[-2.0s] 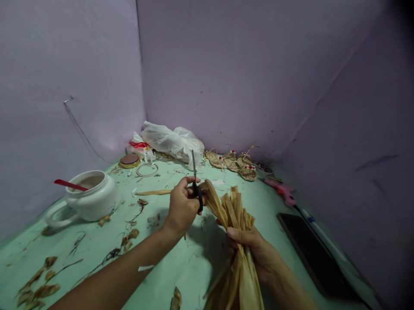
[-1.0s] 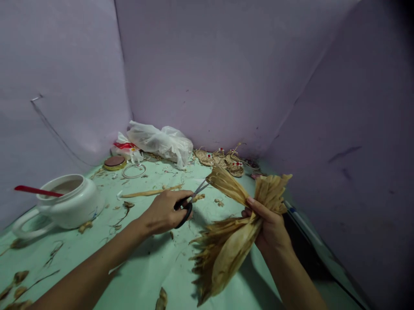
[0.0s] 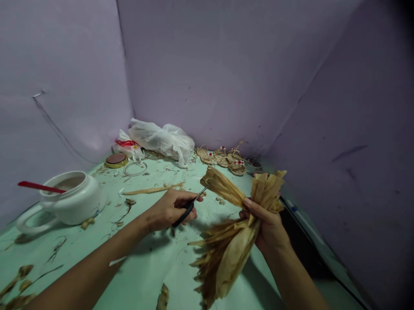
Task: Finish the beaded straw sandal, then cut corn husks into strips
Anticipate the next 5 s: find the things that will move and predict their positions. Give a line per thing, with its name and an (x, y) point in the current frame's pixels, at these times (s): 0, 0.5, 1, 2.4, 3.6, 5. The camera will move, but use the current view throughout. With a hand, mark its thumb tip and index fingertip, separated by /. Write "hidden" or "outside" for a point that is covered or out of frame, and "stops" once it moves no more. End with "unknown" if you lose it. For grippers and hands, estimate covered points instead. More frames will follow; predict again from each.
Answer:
black-handled scissors: (192, 203) (192, 203) (194, 200) (191, 202) (190, 199) (189, 195)
left hand: (195, 216)/(203, 204) (197, 218)/(200, 207) (192, 214)/(198, 212) (191, 216)/(198, 208) (188, 213)/(196, 204) (189, 213)/(197, 204)

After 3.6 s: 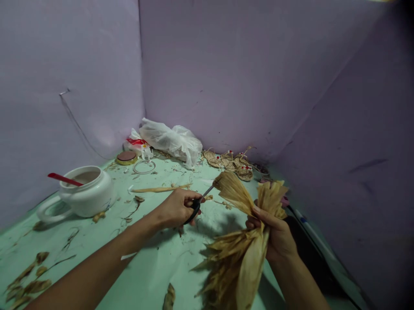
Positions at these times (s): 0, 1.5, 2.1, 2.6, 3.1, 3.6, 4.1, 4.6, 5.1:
black-handled scissors: (199, 201) (199, 197) (197, 201) (197, 201) (199, 197) (168, 167) (193, 190) (202, 191) (183, 172)
large bundle of dried corn husks: (257, 238) hidden (252, 247) (251, 246) (251, 244) (260, 231) (235, 240) (241, 246) (253, 244)
left hand: (197, 215)/(204, 207) (198, 215)/(205, 207) (196, 212)/(204, 206) (191, 210)/(203, 205) (193, 213)/(204, 211) (175, 180)/(173, 171) (211, 194)/(199, 190) (216, 210)/(211, 193) (180, 187)/(182, 174)

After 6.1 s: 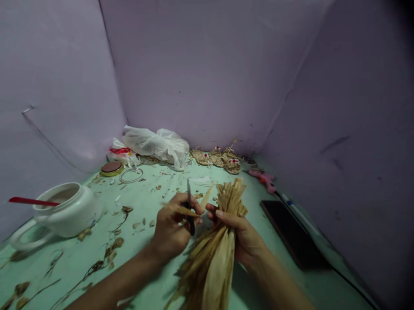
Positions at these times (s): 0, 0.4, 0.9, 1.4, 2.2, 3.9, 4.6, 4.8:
black-handled scissors: (190, 209) (212, 231) (196, 217) (196, 216) (166, 184) (184, 164) stops
large bundle of dried corn husks: (221, 241) (225, 240) (237, 233) (236, 235) (258, 232) (316, 218) (278, 223) (273, 224)
long narrow corn husk strip: (196, 213) (208, 209) (222, 205) (219, 206) (247, 192) hidden hidden hidden
corn husk trimmings: (186, 200) (186, 200) (186, 200) (186, 200) (186, 200) (186, 200) (138, 219) (87, 231)
left hand: (201, 219)/(195, 205) (206, 240)/(218, 225) (198, 226)/(205, 216) (193, 231)/(205, 217) (171, 194)/(168, 186) (263, 219)/(260, 205) (171, 195)/(165, 186) (132, 221)/(122, 213)
right hand: (216, 213)/(210, 207) (218, 210)/(215, 211) (225, 209)/(228, 206) (223, 213)/(227, 208) (250, 202)/(252, 206) (309, 192)/(309, 194) (278, 203)/(268, 199) (268, 203)/(260, 198)

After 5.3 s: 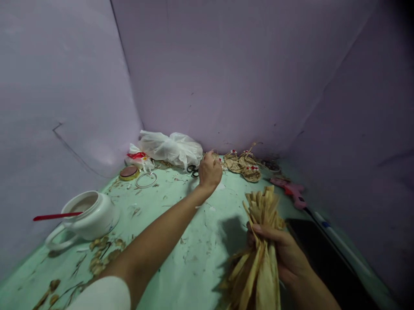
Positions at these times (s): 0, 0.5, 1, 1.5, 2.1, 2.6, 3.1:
large bundle of dried corn husks: (262, 252) (249, 253) (198, 241) (193, 230) (192, 224) (200, 219) (182, 233)
left hand: (215, 160)/(214, 154) (177, 179)/(182, 175) (138, 216)/(143, 214) (216, 206)/(220, 203) (200, 215)/(199, 214) (211, 213)/(210, 211) (182, 239)/(193, 213)
right hand: (253, 229)/(252, 227) (239, 231)/(240, 230) (196, 214)/(197, 213) (197, 197)/(197, 194) (192, 199)/(195, 197) (201, 197)/(203, 193) (186, 203)/(187, 201)

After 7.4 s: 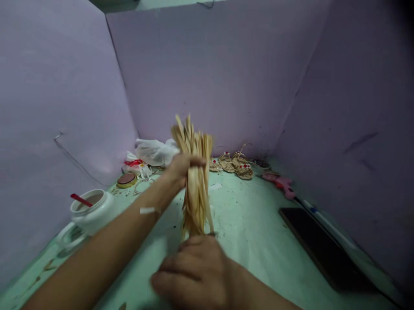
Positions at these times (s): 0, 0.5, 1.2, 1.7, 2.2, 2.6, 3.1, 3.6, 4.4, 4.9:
large bundle of dried corn husks: (195, 178) (193, 224) (192, 222) (195, 222) (189, 220) (192, 226) (192, 237) (191, 235) (190, 230) (191, 231)
small bunch of corn husk strips: hidden hidden hidden hidden hidden hidden hidden hidden (209, 230) (226, 224)
left hand: (201, 173)/(204, 166) (203, 209)/(206, 202) (204, 210)/(209, 209) (208, 209)/(207, 205) (202, 207)/(200, 207) (205, 210)/(202, 206) (205, 216)/(203, 205) (202, 214)/(201, 207) stops
right hand: (162, 283)/(155, 280) (208, 201)/(208, 204) (208, 203)/(208, 210) (207, 203)/(210, 209) (215, 199)/(213, 203) (210, 207)/(210, 200) (203, 219)/(206, 206) (203, 217)/(204, 211) (206, 220)/(207, 213) (218, 208)/(217, 205)

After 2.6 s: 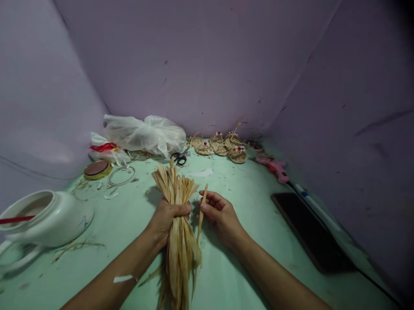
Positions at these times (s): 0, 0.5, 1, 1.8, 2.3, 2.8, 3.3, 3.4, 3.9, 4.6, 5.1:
large bundle of dried corn husks: (179, 230) (179, 242) (178, 238) (177, 233) (178, 234) (177, 239) (178, 240) (176, 239) (177, 240) stops
small bunch of corn husk strips: hidden hidden hidden (200, 234) (220, 226) (216, 232) (214, 233) (216, 230) (214, 234) (216, 228) (214, 229)
right hand: (201, 205)/(201, 195) (192, 222)/(196, 202) (193, 218)/(194, 208) (196, 223)/(196, 212) (210, 207)/(209, 202) (202, 201)/(207, 207) (203, 201)/(207, 208) (209, 197)/(211, 204) (196, 208)/(203, 209) (207, 202)/(210, 204) (198, 208)/(205, 211)

